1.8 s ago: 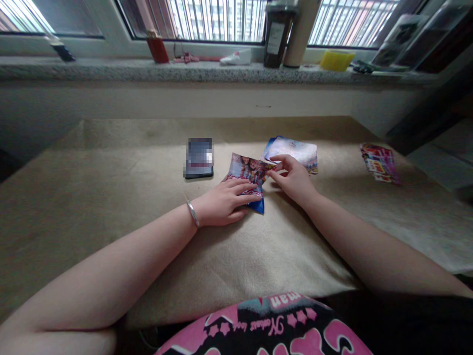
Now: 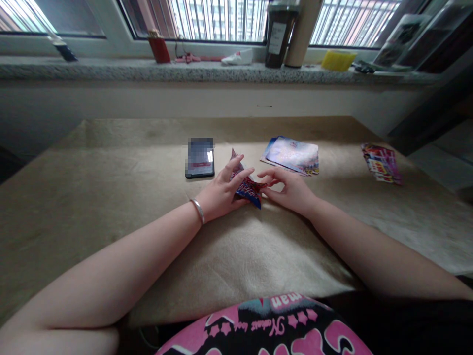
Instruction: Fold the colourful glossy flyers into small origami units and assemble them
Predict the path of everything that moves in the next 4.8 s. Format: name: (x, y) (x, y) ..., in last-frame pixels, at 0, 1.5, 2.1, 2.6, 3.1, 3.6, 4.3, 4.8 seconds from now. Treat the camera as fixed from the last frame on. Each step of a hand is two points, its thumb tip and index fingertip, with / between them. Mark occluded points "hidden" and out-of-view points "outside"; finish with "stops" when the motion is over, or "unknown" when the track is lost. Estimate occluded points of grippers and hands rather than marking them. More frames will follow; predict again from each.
colourful creased glossy flyer: (247, 186) (255, 184) (252, 178) (256, 175) (256, 176) (255, 178) (255, 182) (256, 184)
left hand: (246, 199)/(254, 172) (248, 186)/(252, 188) (253, 186)/(251, 186) (250, 182)/(250, 182) (249, 182)/(249, 181) (247, 182)/(248, 180) (246, 182)/(246, 179) (245, 184)/(247, 183)
right hand: (263, 190)/(258, 180) (261, 190)/(259, 187) (261, 186)/(259, 186) (263, 184)/(263, 183) (263, 185)/(264, 184) (268, 186)/(266, 184) (268, 183)/(268, 185) (269, 182)/(267, 184)

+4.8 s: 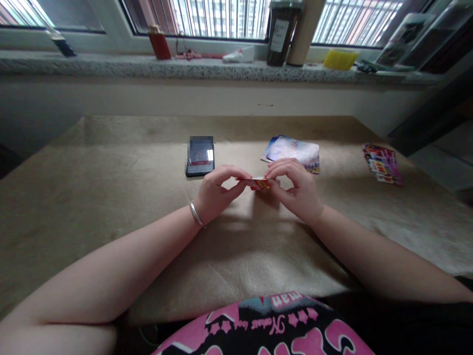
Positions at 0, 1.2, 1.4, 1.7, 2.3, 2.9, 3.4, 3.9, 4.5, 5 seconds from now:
colourful creased glossy flyer: (258, 182) (256, 182) (254, 184) (255, 186) (255, 185) (257, 183) (258, 176) (254, 169) stops
left hand: (246, 182)/(248, 182) (254, 187)/(252, 188) (255, 190)/(251, 192) (255, 190)/(252, 194) (255, 190)/(250, 195) (252, 186)/(246, 190) (244, 180)/(245, 180) (237, 174)/(241, 173) (242, 179)/(245, 174) (249, 191)/(256, 191)
right hand: (271, 181)/(269, 183) (262, 189)/(261, 191) (261, 190)/(258, 191) (263, 192)/(262, 193) (266, 191)/(264, 193) (268, 187)/(268, 188) (273, 179)/(272, 182) (267, 183)/(265, 184) (263, 182)/(262, 182) (266, 180)/(265, 166)

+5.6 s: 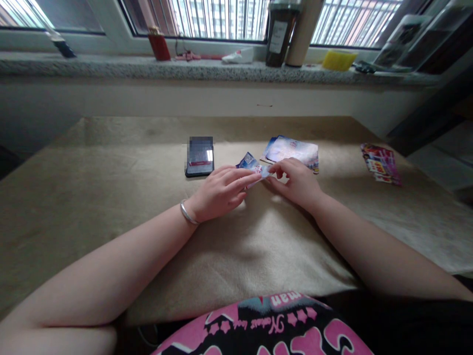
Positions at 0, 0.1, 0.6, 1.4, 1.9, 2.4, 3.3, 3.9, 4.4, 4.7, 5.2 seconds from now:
colourful creased glossy flyer: (253, 169) (251, 172) (249, 177) (248, 176) (246, 173) (245, 173) (247, 176) (247, 176) (248, 176) (248, 179) (248, 183)
left hand: (245, 192)/(260, 179) (244, 192)/(257, 173) (244, 200)/(254, 192) (247, 203)/(259, 201) (248, 205)/(255, 199) (249, 204)/(257, 198) (247, 207)/(261, 199) (246, 206)/(261, 198) (248, 206)/(259, 199) (248, 206)/(252, 195) (243, 197)/(254, 171)
right hand: (270, 177)/(271, 177) (270, 181)/(272, 182) (270, 190)/(269, 193) (268, 189)/(264, 189) (262, 184)/(261, 185) (265, 179)/(262, 181) (267, 173)/(265, 173) (266, 171)/(267, 168) (263, 176)/(268, 160) (262, 180)/(266, 162) (261, 184)/(264, 167)

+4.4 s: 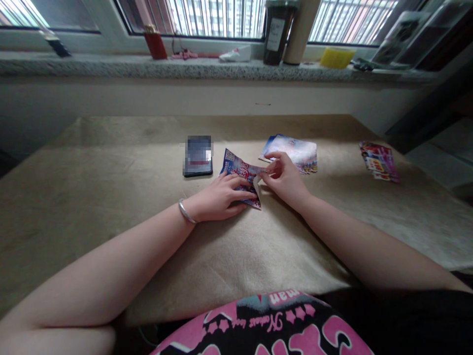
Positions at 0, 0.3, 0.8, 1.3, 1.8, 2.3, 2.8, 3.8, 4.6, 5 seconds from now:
colourful creased glossy flyer: (245, 176) (245, 178) (246, 183) (245, 183) (247, 187) (248, 183) (247, 179) (249, 174) (253, 171) (252, 174)
left hand: (246, 206)/(257, 198) (246, 205)/(250, 194) (240, 197)/(252, 170) (244, 195)/(247, 161) (245, 195)/(255, 167) (239, 190)/(253, 164) (248, 186)/(247, 174) (250, 183)/(248, 175) stops
right hand: (260, 175)/(266, 159) (259, 179)/(264, 161) (259, 183)/(261, 166) (258, 183)/(254, 177) (258, 183)/(256, 180) (258, 179)/(259, 179) (254, 186)/(252, 175) (257, 184)/(249, 178) (261, 181)/(254, 176) (258, 183)/(253, 180)

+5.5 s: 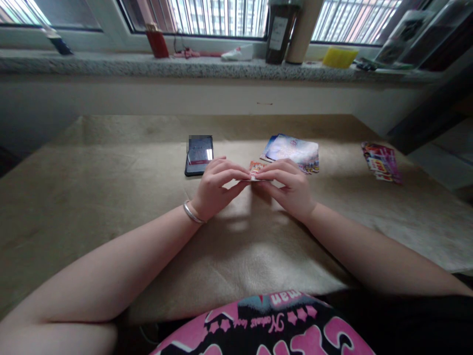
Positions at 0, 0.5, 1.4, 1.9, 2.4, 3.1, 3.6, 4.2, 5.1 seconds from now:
left hand: (250, 182)/(249, 181) (249, 180)/(247, 181) (250, 183)/(249, 184) (252, 185)/(250, 184) (251, 184)/(247, 187) (251, 186)/(246, 190) (249, 184)/(243, 189) (237, 179)/(241, 179) (237, 176)/(241, 173)
right hand: (259, 183)/(255, 180) (261, 183)/(259, 182) (260, 184)/(258, 185) (259, 185)/(257, 186) (260, 186)/(257, 187) (261, 184)/(260, 187) (265, 182)/(263, 185) (270, 181)/(268, 183) (262, 183)/(262, 184)

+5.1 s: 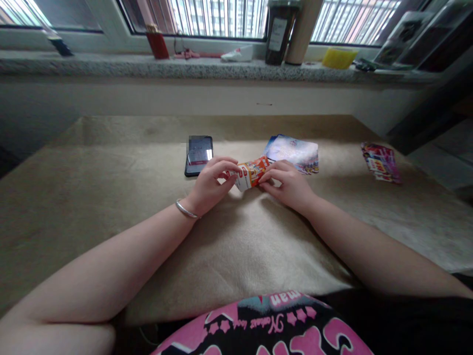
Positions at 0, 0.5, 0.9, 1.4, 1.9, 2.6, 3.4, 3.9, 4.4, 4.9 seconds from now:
left hand: (236, 176)/(240, 173) (240, 181)/(248, 178) (242, 187)/(251, 178) (243, 189)/(248, 175) (244, 191)/(244, 172) (236, 182)/(239, 178) (239, 184)/(242, 173) (238, 185)/(242, 169) (236, 184)/(242, 166) (237, 185)/(240, 161)
right hand: (261, 183)/(261, 184) (265, 177)/(262, 171) (264, 178)/(262, 170) (264, 182)/(262, 176) (265, 185)/(263, 182) (269, 181)/(271, 179) (266, 182)/(263, 166) (265, 182)/(264, 173) (263, 185)/(265, 178) (261, 178)/(263, 173)

